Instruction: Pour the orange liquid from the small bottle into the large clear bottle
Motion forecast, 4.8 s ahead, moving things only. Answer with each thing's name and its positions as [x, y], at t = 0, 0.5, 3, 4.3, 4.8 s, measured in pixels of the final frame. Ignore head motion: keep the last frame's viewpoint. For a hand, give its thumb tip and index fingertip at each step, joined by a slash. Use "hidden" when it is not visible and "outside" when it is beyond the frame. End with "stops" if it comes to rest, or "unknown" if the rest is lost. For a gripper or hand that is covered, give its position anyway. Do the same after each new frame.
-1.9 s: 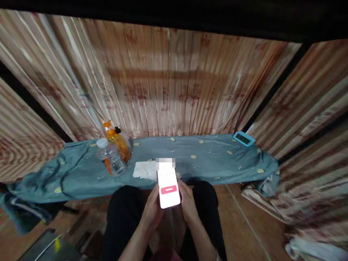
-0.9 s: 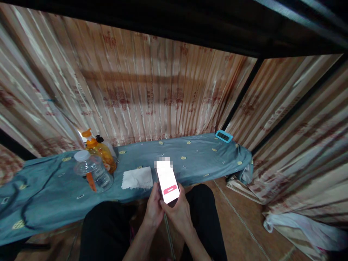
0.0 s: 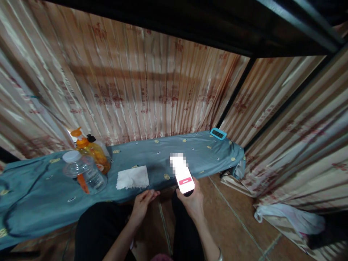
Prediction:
smartphone: [183, 175] [188, 170] [206, 148] [208, 143] [209, 145]
right hand: [180, 188]/[191, 177] [185, 183]/[196, 174] [203, 153]/[210, 152] [207, 150]/[215, 146] [202, 160]/[208, 156]

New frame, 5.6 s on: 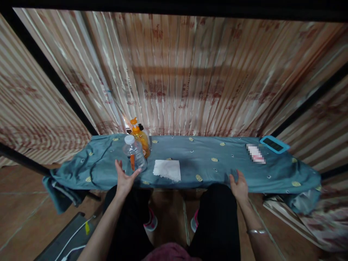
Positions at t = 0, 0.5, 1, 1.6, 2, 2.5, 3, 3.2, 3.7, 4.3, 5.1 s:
large clear plastic bottle: [135, 154] [133, 152] [139, 154] [145, 157] stops
white bottle cap: [129, 139] [130, 140] [136, 142] [143, 144] [143, 144] [144, 144] [138, 141] [138, 140] [134, 138] [126, 137] hidden
left hand: [141, 168]/[118, 159] [145, 159]/[125, 149] unknown
right hand: [229, 173]/[234, 169] [175, 165]/[179, 160] [176, 165]/[176, 164] [178, 165]/[180, 157] [180, 168]/[182, 163] [143, 151]/[150, 137] [136, 148]/[137, 148] [136, 150]/[135, 150] [138, 147]/[148, 146] [143, 147]/[145, 140] unknown

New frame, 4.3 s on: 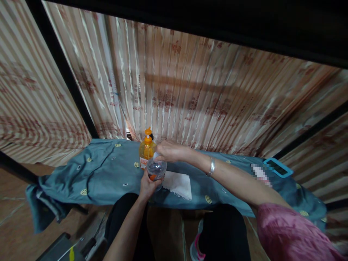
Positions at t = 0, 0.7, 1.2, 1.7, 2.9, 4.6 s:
white bottle cap: [156, 155] hidden hidden hidden [208, 188] [208, 188]
small bottle of orange liquid: [147, 152] [147, 152] [147, 152] [147, 152] [185, 162] hidden
orange pump head with tube: [148, 134] [148, 134] [148, 134] [148, 134] [192, 142] [193, 154]
left hand: [162, 177]/[153, 165] [162, 177]/[150, 163] [142, 171]/[137, 162] [133, 155]/[137, 158] [175, 195]/[169, 183] unknown

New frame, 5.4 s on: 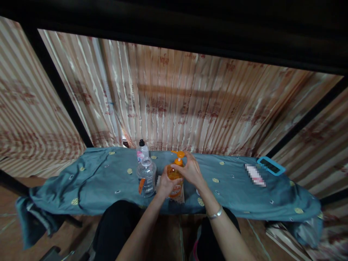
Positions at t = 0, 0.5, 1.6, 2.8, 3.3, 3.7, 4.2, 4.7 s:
orange pump head with tube: [179, 157] [179, 158] [195, 133] hidden [222, 183] stops
left hand: [181, 179]/[173, 168] [181, 179]/[173, 168] [183, 178]/[174, 167] [181, 175]/[172, 165] [180, 175]/[171, 164] [180, 178]/[169, 161] [166, 201]/[156, 184] [155, 178]/[138, 165]
right hand: [173, 164]/[178, 156] [172, 164]/[178, 158] [187, 138]/[192, 139] unknown

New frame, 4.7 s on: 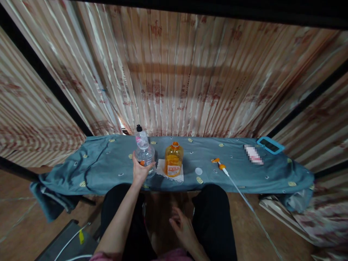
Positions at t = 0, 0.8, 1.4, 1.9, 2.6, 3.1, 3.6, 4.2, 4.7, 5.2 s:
large clear plastic bottle: [145, 157] [151, 177] [183, 217] [197, 198] [199, 175] [195, 174] [195, 175] [194, 174] [196, 178] [196, 178]
small bottle of orange liquid: [174, 160] [174, 160] [174, 160] [174, 160] [175, 156] [172, 154] stops
left hand: [154, 161]/[138, 150] [160, 186]/[151, 172] unknown
right hand: [170, 217]/[170, 207] [170, 207]/[161, 206] [206, 226]/[173, 234] [218, 217]/[186, 211] [213, 190]/[199, 184] [210, 187]/[200, 183] [211, 189]/[202, 185] [213, 191]/[202, 187] [214, 194]/[204, 191] [216, 200]/[204, 192]

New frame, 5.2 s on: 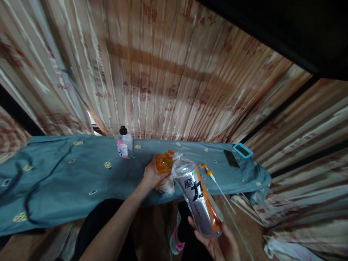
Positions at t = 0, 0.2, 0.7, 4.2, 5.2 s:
large clear plastic bottle: [197, 196] [197, 197] [198, 198] [201, 199] [202, 201]
right hand: [221, 221]/[204, 210] [221, 227]/[204, 211] [222, 228]/[206, 213] [227, 235]/[215, 218] [229, 236]/[216, 217]

